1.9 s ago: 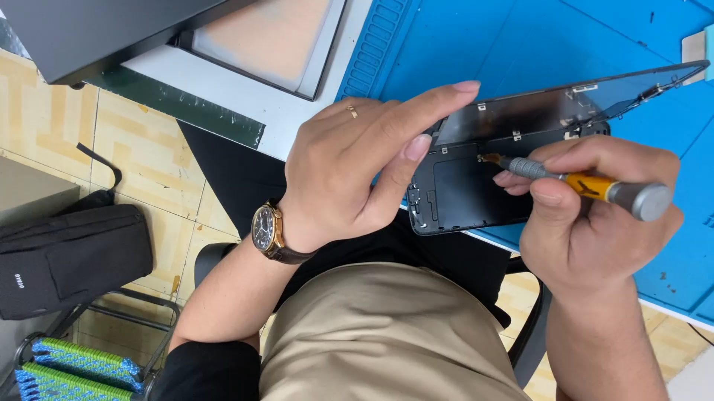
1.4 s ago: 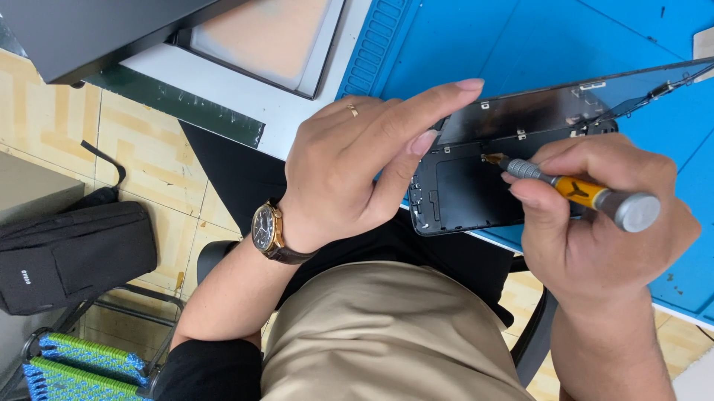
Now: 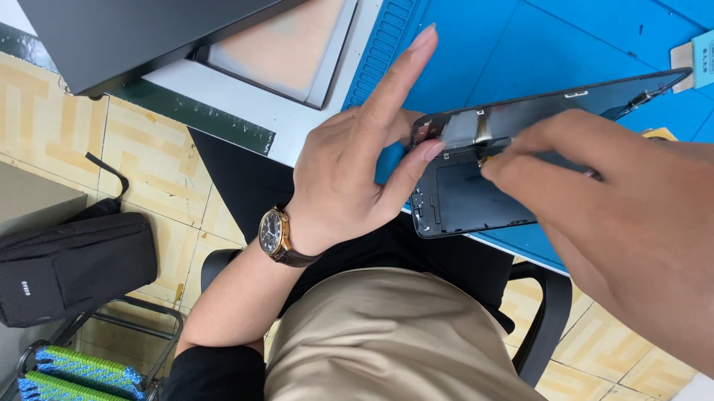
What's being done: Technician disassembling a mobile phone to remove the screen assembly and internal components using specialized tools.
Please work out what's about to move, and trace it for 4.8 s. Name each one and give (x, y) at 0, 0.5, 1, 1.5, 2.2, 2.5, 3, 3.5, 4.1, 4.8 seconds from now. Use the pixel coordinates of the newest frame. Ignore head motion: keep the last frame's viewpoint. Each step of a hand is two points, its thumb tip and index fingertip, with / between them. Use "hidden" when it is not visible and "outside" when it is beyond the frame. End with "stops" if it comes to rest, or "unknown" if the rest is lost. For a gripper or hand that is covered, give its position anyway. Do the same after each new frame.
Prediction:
phone screen assembly: (541, 109) (549, 114) (546, 106) (554, 110) (558, 112) (564, 116) (571, 105) (524, 129) (530, 151) (547, 155)
gray and orange precision screwdriver: (491, 163) (492, 166) (548, 269) (431, 317) (413, 310) (400, 290) (399, 278) (695, 247) (710, 206) (710, 237)
left hand: (440, 138)/(418, 60) (435, 137)/(438, 73) (444, 140)/(443, 67) (459, 144)/(467, 81) (446, 142)/(458, 82) (443, 144)/(467, 98) (440, 136)/(472, 96) (450, 150)/(448, 118) (473, 164)/(457, 153) (475, 157)/(458, 151)
right hand: (529, 208)/(493, 156) (546, 207)/(503, 158) (590, 344)/(548, 276) (444, 328)/(435, 306) (430, 319)/(415, 295) (420, 298)/(400, 275) (422, 290)/(402, 265) (664, 260)/(675, 209) (692, 211)/(708, 155) (694, 247)/(696, 192)

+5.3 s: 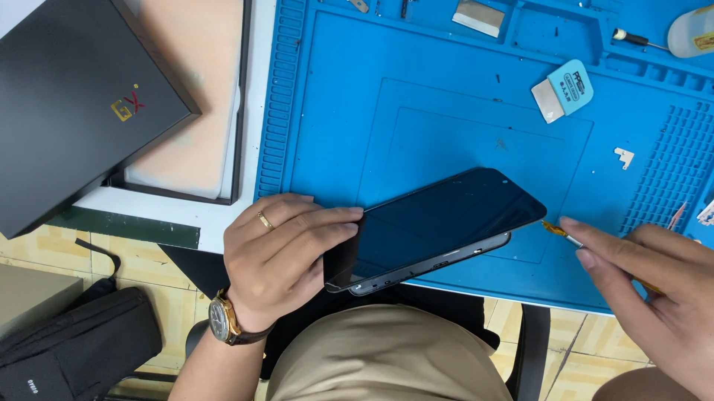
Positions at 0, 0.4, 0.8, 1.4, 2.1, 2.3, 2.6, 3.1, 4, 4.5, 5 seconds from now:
phone screen assembly: (435, 226) (434, 230) (427, 206) (436, 188) stops
gray and orange precision screwdriver: (597, 255) (608, 259) (606, 278) (522, 220) (489, 221) (533, 204) (534, 196) (529, 196) (522, 198) (502, 201) (510, 200)
left hand: (308, 230)/(352, 231) (313, 230)/(351, 233) (346, 250)/(352, 217) (354, 224)/(345, 206) (356, 218)/(348, 205) (357, 217)/(347, 203) (356, 214)/(344, 201) (356, 214)/(344, 201) (355, 215)/(345, 204) (369, 234)/(348, 200) (370, 232)/(352, 200)
right hand: (587, 265)/(567, 217) (584, 261)/(571, 220) (604, 300)/(602, 260) (533, 252)/(534, 208) (505, 252)/(503, 205) (543, 241)/(546, 195) (543, 231)/(550, 186) (538, 230)/(542, 188) (531, 233)/(529, 186) (513, 238)/(506, 189) (509, 233)/(521, 194)

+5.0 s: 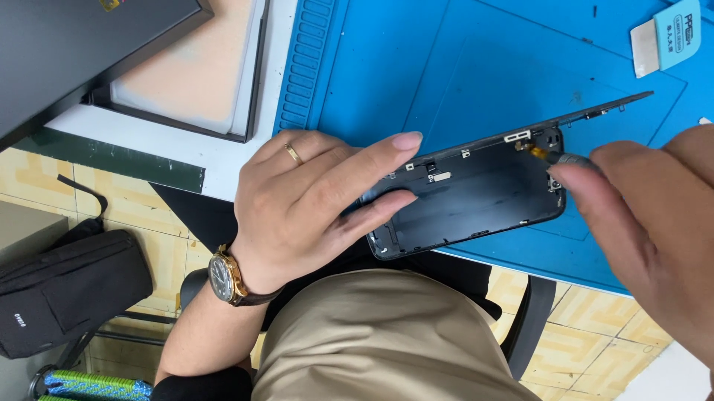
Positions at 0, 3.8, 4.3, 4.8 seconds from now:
phone screen assembly: (505, 135) (473, 180) (472, 150) (557, 135)
gray and orange precision screwdriver: (575, 163) hidden hidden (662, 249)
left hand: (412, 185)/(404, 140) (330, 328)/(435, 145) (349, 311)/(429, 155) (369, 295)/(417, 158)

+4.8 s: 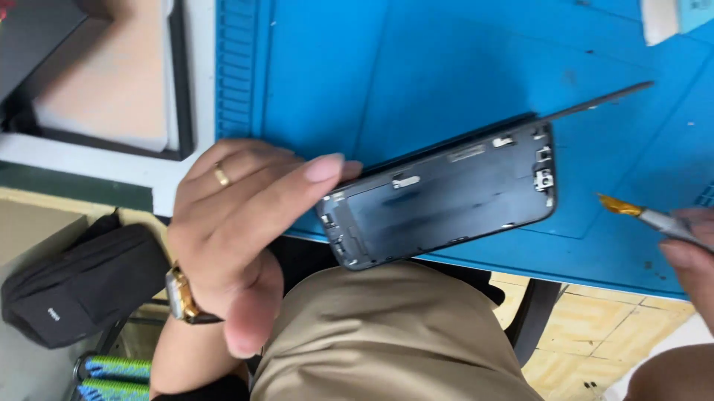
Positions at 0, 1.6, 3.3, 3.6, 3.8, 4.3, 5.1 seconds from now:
phone screen assembly: (485, 137) (439, 169) (463, 195) (469, 189) (474, 183) (471, 155) (400, 141)
gray and orange precision screwdriver: (675, 227) hidden outside hidden hidden hidden outside
left hand: (243, 355)/(333, 169) outside/(345, 170) (344, 247)/(353, 204) (343, 246)/(355, 195) (340, 243)/(354, 191) (347, 207)/(331, 187) (338, 188)/(293, 157)

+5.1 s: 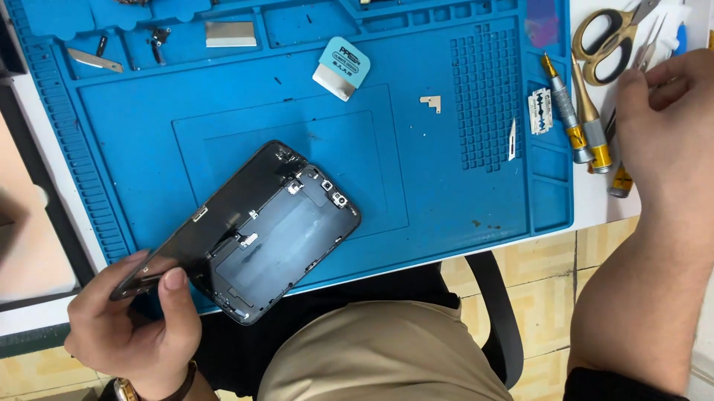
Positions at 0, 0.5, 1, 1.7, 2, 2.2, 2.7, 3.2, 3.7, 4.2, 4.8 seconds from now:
phone screen assembly: (218, 217) (226, 216) (189, 218) (178, 219) (171, 222) (170, 224) (167, 226) (164, 228) (168, 223) (167, 223) (201, 209)
metal tweezers with orange end: (643, 61) hidden hidden (276, 305) (266, 309) (266, 309) (270, 308) (271, 310) (267, 316) (265, 319) (362, 263)
small metal connector cover plate: (249, 239) (249, 239) (249, 239) (249, 239) (249, 239) (249, 239) (245, 239) (242, 240) (235, 241) (230, 240) (320, 178)
left hand: (172, 266)/(131, 259) (167, 274)/(148, 264) (145, 277)/(129, 260) (144, 274)/(141, 253) (138, 279)/(136, 256) (140, 278)/(136, 256) (140, 278)/(137, 254) (140, 276)/(136, 254) (138, 276)/(137, 253) (133, 278)/(127, 257) (153, 275)/(143, 255)

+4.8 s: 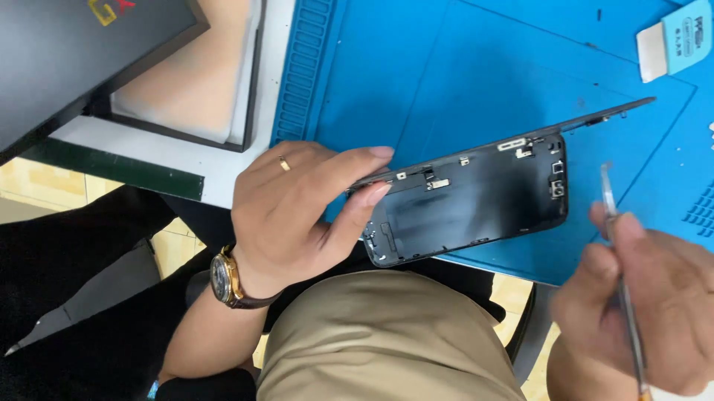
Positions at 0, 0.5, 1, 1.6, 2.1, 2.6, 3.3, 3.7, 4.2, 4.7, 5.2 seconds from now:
phone screen assembly: (502, 141) (482, 141) (482, 142) (485, 142) (482, 148) (458, 156) (458, 159) (458, 158) (501, 144) stops
metal tweezers with orange end: (625, 290) (704, 286) (687, 277) (698, 252) (548, 318) (452, 325) (454, 327) (490, 334) (570, 282) (572, 277) (598, 275)
small metal connector cover plate: (606, 166) (659, 162) stops
left hand: (379, 184)/(381, 157) (380, 177)/(370, 149) (379, 179)/(369, 148) (376, 181)/(366, 149) (377, 183)/(385, 149) (377, 181)/(387, 153) (379, 185)/(386, 155) (379, 183)/(384, 155) (376, 186)/(380, 153) (377, 186)/(372, 155) (376, 186)/(375, 157)
right hand: (602, 249)/(624, 217) (668, 213)/(687, 197) (660, 192)/(671, 187) outside/(669, 189) (616, 352)/(564, 298) (416, 310)/(415, 288) (418, 310)/(419, 292) (471, 349)/(459, 309) (542, 231)/(561, 226) (537, 220)/(554, 214) (549, 243)/(561, 216)

